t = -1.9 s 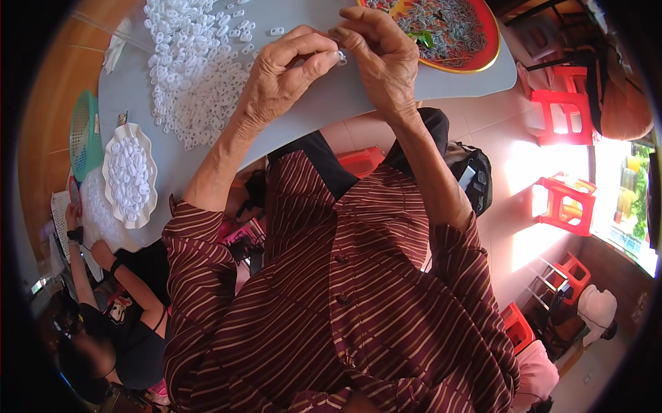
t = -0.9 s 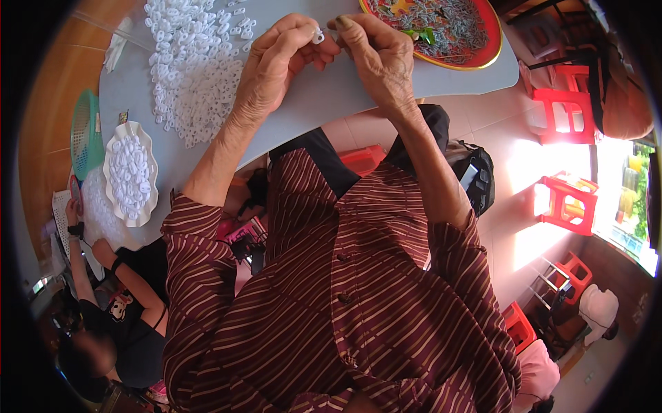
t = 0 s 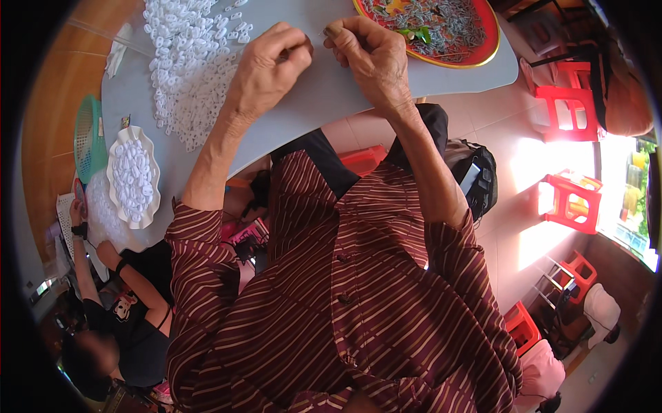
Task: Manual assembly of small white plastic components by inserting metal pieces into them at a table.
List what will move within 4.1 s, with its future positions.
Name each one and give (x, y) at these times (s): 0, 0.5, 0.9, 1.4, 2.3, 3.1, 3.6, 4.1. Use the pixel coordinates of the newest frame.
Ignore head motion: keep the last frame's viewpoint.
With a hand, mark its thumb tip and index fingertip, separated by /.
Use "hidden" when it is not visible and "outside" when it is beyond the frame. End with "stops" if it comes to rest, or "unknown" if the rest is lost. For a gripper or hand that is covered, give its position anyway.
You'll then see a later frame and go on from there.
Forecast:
left hand: (304, 46)/(304, 50) (314, 40)/(314, 33) (312, 36)/(311, 37) (313, 35)/(312, 33) (316, 35)/(313, 38) (314, 41)/(314, 30) (321, 42)/(322, 35) (311, 36)/(312, 29)

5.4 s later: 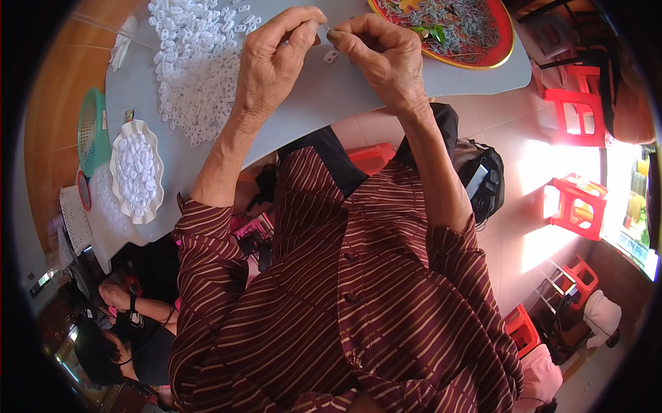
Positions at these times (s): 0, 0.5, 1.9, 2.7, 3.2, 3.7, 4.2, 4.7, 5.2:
left hand: (313, 25)/(320, 19) (320, 32)/(324, 19) (321, 38)/(324, 23) (318, 37)/(320, 33) (321, 36)/(323, 28) (318, 33)/(320, 26) (302, 27)/(309, 27) (307, 39)/(310, 37) (262, 5)/(284, 11)
right hand: (335, 40)/(336, 38) (334, 38)/(335, 34) (339, 31)/(337, 33) (339, 36)/(338, 37) (340, 33)/(340, 38) (337, 40)/(337, 42) outside outside (359, 34)/(356, 27)

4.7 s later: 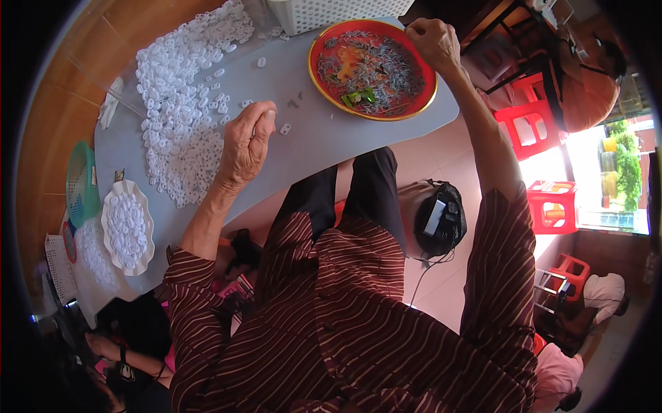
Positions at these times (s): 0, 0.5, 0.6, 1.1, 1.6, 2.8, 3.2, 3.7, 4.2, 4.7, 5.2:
left hand: (270, 112)/(272, 109) (234, 83)/(251, 87) (236, 83)/(253, 88) (258, 85)/(266, 85) (277, 93)/(279, 84) (275, 84)/(274, 75) (277, 88)/(279, 86) (277, 85)/(285, 89) (268, 88)/(271, 89) (271, 88)/(272, 88) (276, 84)/(286, 89)
right hand: (407, 31)/(408, 30) (311, 104)/(308, 97) (309, 105)/(306, 100) (305, 87)/(309, 87) (300, 87)/(299, 81) (289, 75)/(285, 78) (292, 80)/(288, 81) (292, 85)/(289, 86) (298, 71)/(304, 69) (308, 80)/(315, 82) (284, 70)/(286, 65)

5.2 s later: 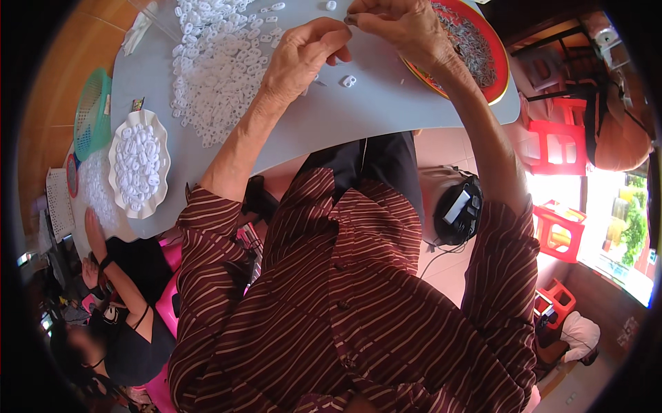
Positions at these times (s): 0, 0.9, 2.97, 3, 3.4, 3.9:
left hand: (343, 32)/(351, 41) (337, 30)/(344, 37) (295, 112)/(298, 107) (296, 114)/(299, 108) (300, 117)/(304, 112) (329, 103)/(332, 101)
right hand: (357, 20)/(357, 16) (352, 23)/(349, 23) (335, 138)/(331, 105) (336, 142)/(332, 109) (348, 147)/(343, 133) (342, 99)/(342, 93)

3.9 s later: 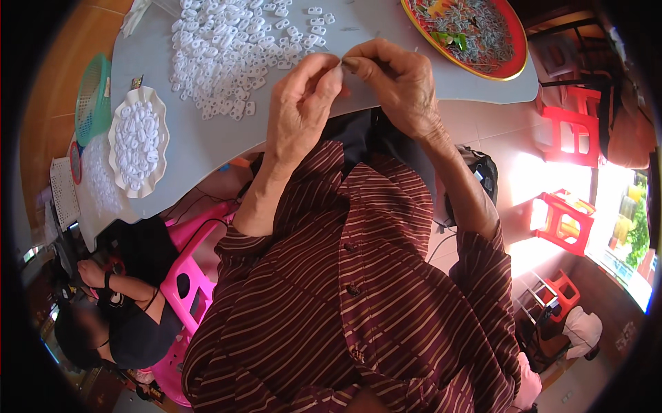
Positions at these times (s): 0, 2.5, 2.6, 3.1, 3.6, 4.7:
small metal spring pin: (341, 62) (363, 42) stops
left hand: (338, 69)/(341, 68) (348, 44)/(354, 48) (349, 46)/(355, 49) (348, 44)/(356, 45) (354, 48)/(361, 48) (361, 51)/(367, 52)
right hand: (352, 66)/(352, 60) (371, 42)/(365, 33) (368, 42)/(365, 28) (368, 38)/(371, 21) (372, 43)/(372, 33) (370, 46)/(370, 48)

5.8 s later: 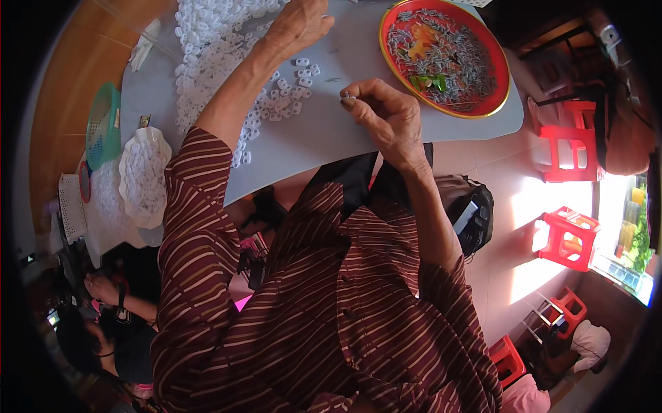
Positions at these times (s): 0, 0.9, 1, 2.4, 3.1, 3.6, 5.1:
white plastic base piece: hidden (341, 72) (342, 72) (360, 83) hidden hidden hidden
white oval plastic cap: (337, 32) (357, 68) (357, 68) (364, 74) (366, 74) (367, 76) (361, 84)
left hand: (324, 13)/(314, 12) (347, 60)/(356, 56) (348, 60)/(357, 56) (352, 68)/(346, 74) (358, 71)/(351, 77) (359, 70)/(353, 80) (353, 72)/(352, 86)
right hand: (347, 102)/(349, 98) (362, 87)/(371, 63) (361, 88)/(371, 64) (362, 92)/(369, 66) (363, 87)/(370, 65) (367, 87)/(375, 67) (361, 89)/(361, 80)

